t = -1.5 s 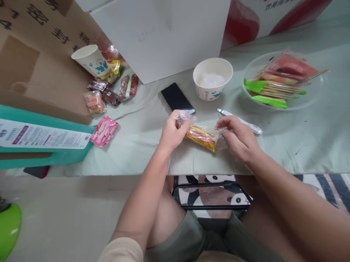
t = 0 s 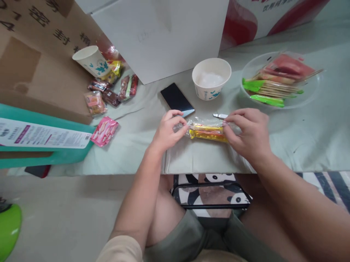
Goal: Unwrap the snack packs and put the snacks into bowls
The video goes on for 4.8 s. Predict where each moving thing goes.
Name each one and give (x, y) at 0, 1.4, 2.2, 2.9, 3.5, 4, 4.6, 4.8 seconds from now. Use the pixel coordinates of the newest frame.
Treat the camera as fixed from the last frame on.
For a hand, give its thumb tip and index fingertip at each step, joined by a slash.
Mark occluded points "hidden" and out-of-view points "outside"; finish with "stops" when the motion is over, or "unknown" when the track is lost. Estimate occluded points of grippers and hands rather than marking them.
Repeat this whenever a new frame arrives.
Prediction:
yellow snack bars: (208, 133) (195, 145) (196, 144) (193, 143) (195, 142) (204, 131) (276, 77) (315, 66)
clear plastic wrap sheet: (205, 128) (183, 156) (184, 158) (184, 158) (185, 156) (183, 149) (194, 143) (196, 143)
left hand: (186, 127)/(186, 127) (162, 153)/(161, 152) (172, 155)/(175, 130) (177, 139)/(174, 135) (171, 133)/(164, 135) (171, 127)/(163, 130) (172, 124)/(164, 128) (174, 124)/(165, 128)
right hand: (225, 123)/(222, 125) (215, 148)/(215, 155) (204, 149)/(197, 150) (199, 155)/(187, 150) (200, 154)/(190, 134) (206, 143)/(203, 123) (249, 90)/(238, 67) (247, 100)/(250, 76)

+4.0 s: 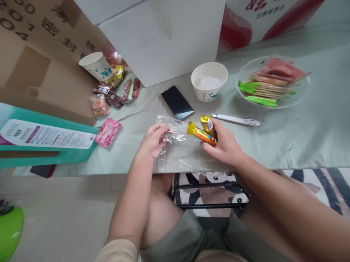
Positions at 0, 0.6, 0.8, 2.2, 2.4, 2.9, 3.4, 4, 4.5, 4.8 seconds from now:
yellow snack bars: (203, 131) (268, 79) (303, 69) (280, 77) (273, 79) (277, 76) (288, 71) (277, 79) stops
clear plastic wrap sheet: (183, 148) (194, 142) (195, 142) (196, 142) (197, 143) (198, 143) (198, 143) (190, 152) (208, 140) (192, 149)
left hand: (172, 127)/(164, 130) (172, 124)/(164, 128) (174, 124)/(166, 128) (178, 124)/(169, 126) (179, 124)/(169, 127) (178, 124)/(169, 127) (180, 123)/(169, 126) (170, 126)/(177, 123) (165, 123)/(167, 124) (175, 122)/(176, 114)
right hand: (205, 142)/(201, 123) (242, 91)/(233, 71) (242, 100)/(244, 78) (283, 89)/(296, 76) (272, 93)/(283, 75) (290, 88)/(296, 77) (303, 77)/(295, 70) (195, 147)/(189, 118) (226, 113)/(226, 114) (208, 132)/(210, 133)

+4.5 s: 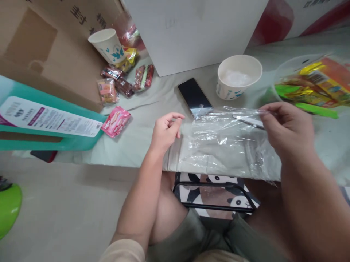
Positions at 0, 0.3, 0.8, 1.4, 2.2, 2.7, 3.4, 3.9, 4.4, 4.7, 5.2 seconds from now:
clear plastic wrap sheet: (230, 142) (214, 150) (225, 161) (212, 142) (210, 132) (274, 120) (232, 112) (226, 115) (224, 134) (216, 132) (221, 132)
left hand: (183, 118)/(185, 120) (199, 119)/(196, 110) (208, 128)/(202, 127) (185, 114)/(179, 120) (165, 98)/(174, 104) (196, 120)/(185, 113) (192, 121)/(188, 119) (184, 120)/(177, 122) (181, 127)/(191, 126) (190, 119)/(186, 119) (187, 127)/(186, 112)
right hand: (258, 115)/(257, 116) (237, 134)/(237, 135) (244, 146)/(243, 151) (247, 122)/(262, 124) (247, 117)/(248, 114) (324, 117)/(307, 119) (252, 118)/(249, 117) (268, 114)/(277, 118) (278, 101)/(266, 128) (242, 128)/(245, 123) (262, 116)/(265, 109)

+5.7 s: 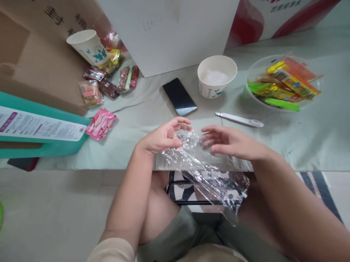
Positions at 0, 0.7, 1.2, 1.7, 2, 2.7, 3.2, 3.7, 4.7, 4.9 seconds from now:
clear plastic wrap sheet: (203, 169) (204, 123) (206, 127) (208, 146) (206, 147) (203, 129) (202, 130) (203, 132) (202, 127) (206, 130)
left hand: (185, 146)/(190, 125) (203, 129)/(197, 127) (197, 129)/(193, 124) (187, 129)/(187, 133) (190, 127)/(191, 136) (198, 129)/(194, 126) (195, 129)/(191, 127) (189, 124)/(186, 124) (193, 129)/(189, 121) (195, 133)/(190, 118)
right hand: (208, 149)/(201, 136) (212, 124)/(214, 124) (215, 126)/(216, 121) (219, 128)/(219, 129) (213, 125)/(216, 123) (212, 127)/(214, 125) (214, 125)/(212, 125) (217, 126)/(216, 124) (213, 128)/(220, 127) (221, 123)/(223, 122)

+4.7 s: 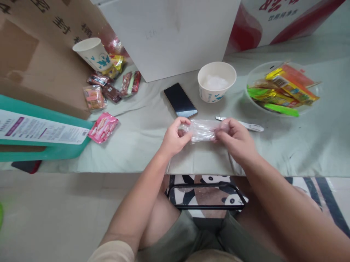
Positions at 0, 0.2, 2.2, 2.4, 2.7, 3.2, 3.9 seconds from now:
pink snack pack: (104, 127) (104, 127) (104, 127) (104, 127) (111, 133) (212, 129) (208, 111)
left hand: (194, 133)/(189, 126) (196, 137)/(190, 122) (171, 132)/(173, 136) (173, 137)/(177, 143) (170, 137)/(179, 125) (184, 136)/(185, 140) (213, 116)/(202, 109)
right hand: (214, 132)/(221, 132) (221, 128)/(223, 127) (137, 96)/(140, 92) (118, 127)/(106, 122) (118, 136)/(108, 127) (199, 136)/(196, 129) (241, 130)/(239, 122)

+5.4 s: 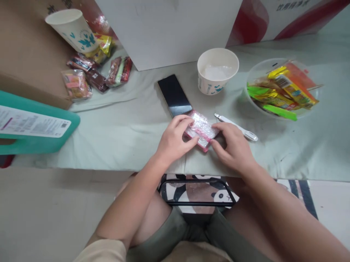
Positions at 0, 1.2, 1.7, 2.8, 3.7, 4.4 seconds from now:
pink snack pack: (201, 130) (208, 137) (202, 136) (201, 134) (191, 149) (191, 149)
clear plastic wrap sheet: (201, 130) (206, 135) (195, 133) (201, 132) (207, 152) (200, 152)
left hand: (194, 135)/(194, 123) (194, 137)/(192, 140) (184, 124)/(177, 128) (179, 118)/(173, 124) (171, 142)/(166, 122) (164, 130)/(165, 133)
right hand: (212, 139)/(210, 129) (214, 138)/(211, 133) (202, 148)/(204, 135) (233, 132)/(233, 126) (246, 121)/(250, 122) (227, 136)/(223, 139)

